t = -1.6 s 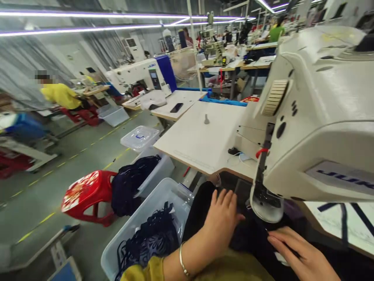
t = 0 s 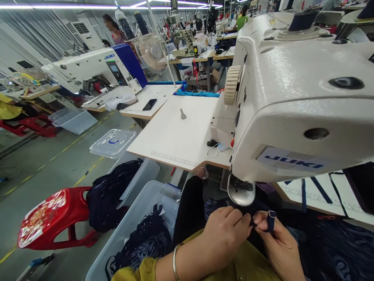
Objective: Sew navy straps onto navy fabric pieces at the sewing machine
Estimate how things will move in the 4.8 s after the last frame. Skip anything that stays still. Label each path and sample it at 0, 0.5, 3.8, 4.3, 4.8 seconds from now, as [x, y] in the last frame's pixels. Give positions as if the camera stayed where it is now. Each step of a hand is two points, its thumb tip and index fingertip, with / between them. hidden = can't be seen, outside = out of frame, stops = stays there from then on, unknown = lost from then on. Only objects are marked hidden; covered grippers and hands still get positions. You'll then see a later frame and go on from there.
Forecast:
navy patterned fabric piece: [254, 240] [254, 239] hidden [223, 206] [201, 201]

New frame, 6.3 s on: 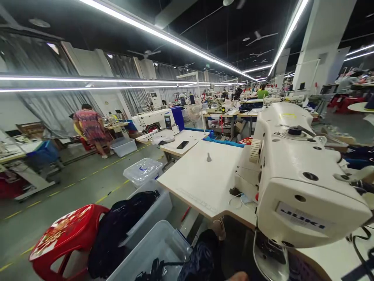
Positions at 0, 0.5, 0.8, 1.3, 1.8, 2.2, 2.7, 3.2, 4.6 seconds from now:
navy patterned fabric piece: [213, 261] [224, 266] outside outside outside outside outside outside outside
navy strap with metal slider: hidden hidden hidden [300, 270] [286, 257] [283, 255] [282, 255] [282, 255] hidden
left hand: [241, 251]/[244, 241] outside [256, 269]/outside [270, 268]/[262, 250] [270, 277]/[274, 266] [267, 276]/[274, 257] [266, 276]/[275, 256] [266, 275]/[274, 256] [261, 267]/[262, 261]

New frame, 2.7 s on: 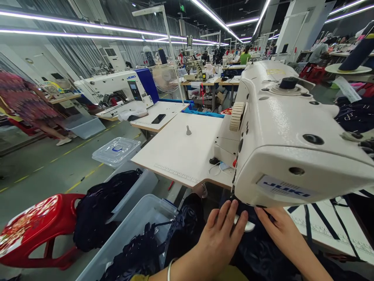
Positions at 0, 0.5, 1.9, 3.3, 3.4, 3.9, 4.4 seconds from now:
navy patterned fabric piece: [256, 250] [258, 249] [259, 249] [253, 247] [251, 246] [255, 241] [258, 246]
navy strap with metal slider: hidden hidden hidden hidden hidden [322, 208] [310, 211]
left hand: [238, 230]/[246, 214] [237, 229]/[245, 214] [234, 226]/[235, 221] [230, 227]/[245, 214] [230, 226]/[245, 214] [227, 221]/[244, 211] [229, 221]/[247, 212]
right hand: [256, 208]/[250, 209] [255, 208]/[250, 210] [283, 236]/[278, 234] [257, 202]/[253, 201] [257, 202]/[253, 200] [283, 201]/[279, 204] [307, 225]/[311, 228]

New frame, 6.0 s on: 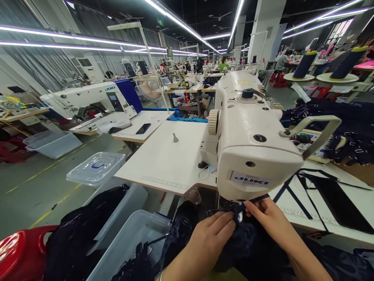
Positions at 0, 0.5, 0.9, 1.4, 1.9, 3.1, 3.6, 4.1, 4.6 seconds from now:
navy patterned fabric piece: [245, 244] [246, 247] [248, 244] [248, 241] [252, 239] [253, 237] [250, 234] [250, 234] [252, 236]
navy strap with metal slider: [254, 201] [246, 204] [245, 204] hidden hidden hidden hidden hidden hidden
left hand: [230, 231]/[237, 225] [231, 235]/[241, 227] [232, 233]/[241, 224] [237, 230]/[242, 220] [239, 231]/[242, 214] [246, 228]/[242, 210] stops
right hand: [245, 199]/[247, 199] [240, 201]/[241, 204] [241, 202]/[241, 204] [245, 201]/[241, 199] [241, 195]/[234, 194] [237, 193]/[236, 198] [236, 192]/[231, 191] [236, 194]/[233, 196] [240, 194]/[233, 197]

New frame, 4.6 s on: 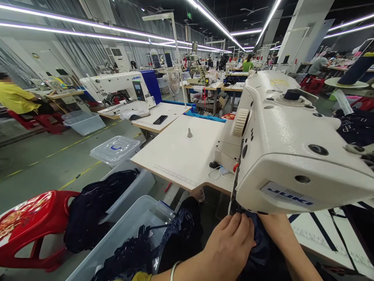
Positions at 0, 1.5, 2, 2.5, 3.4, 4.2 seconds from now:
navy patterned fabric piece: [264, 251] [241, 230] [226, 224] [235, 248] [247, 275] outside
navy strap with metal slider: hidden hidden hidden outside [252, 245] [257, 248]
right hand: [254, 203]/[245, 204] [251, 195]/[243, 194] [287, 203]/[277, 205] outside/[363, 241] [253, 241]/[243, 243] [257, 254]/[257, 262]

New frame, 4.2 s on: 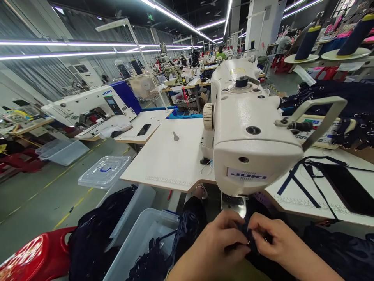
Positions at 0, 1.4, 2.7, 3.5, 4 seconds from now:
navy patterned fabric piece: [254, 258] [249, 257] [251, 254] [245, 246] [248, 236]
navy strap with metal slider: [249, 228] [259, 219] [258, 217] [249, 206] [243, 199]
left hand: [243, 249]/[251, 255] [240, 238]/[242, 241] [243, 236]/[238, 233] [236, 221]/[236, 220] [235, 227]/[244, 216]
right hand: [251, 234]/[251, 241] [254, 231]/[249, 233] [250, 231]/[248, 230] [246, 217]/[244, 216] [242, 196]/[240, 189]

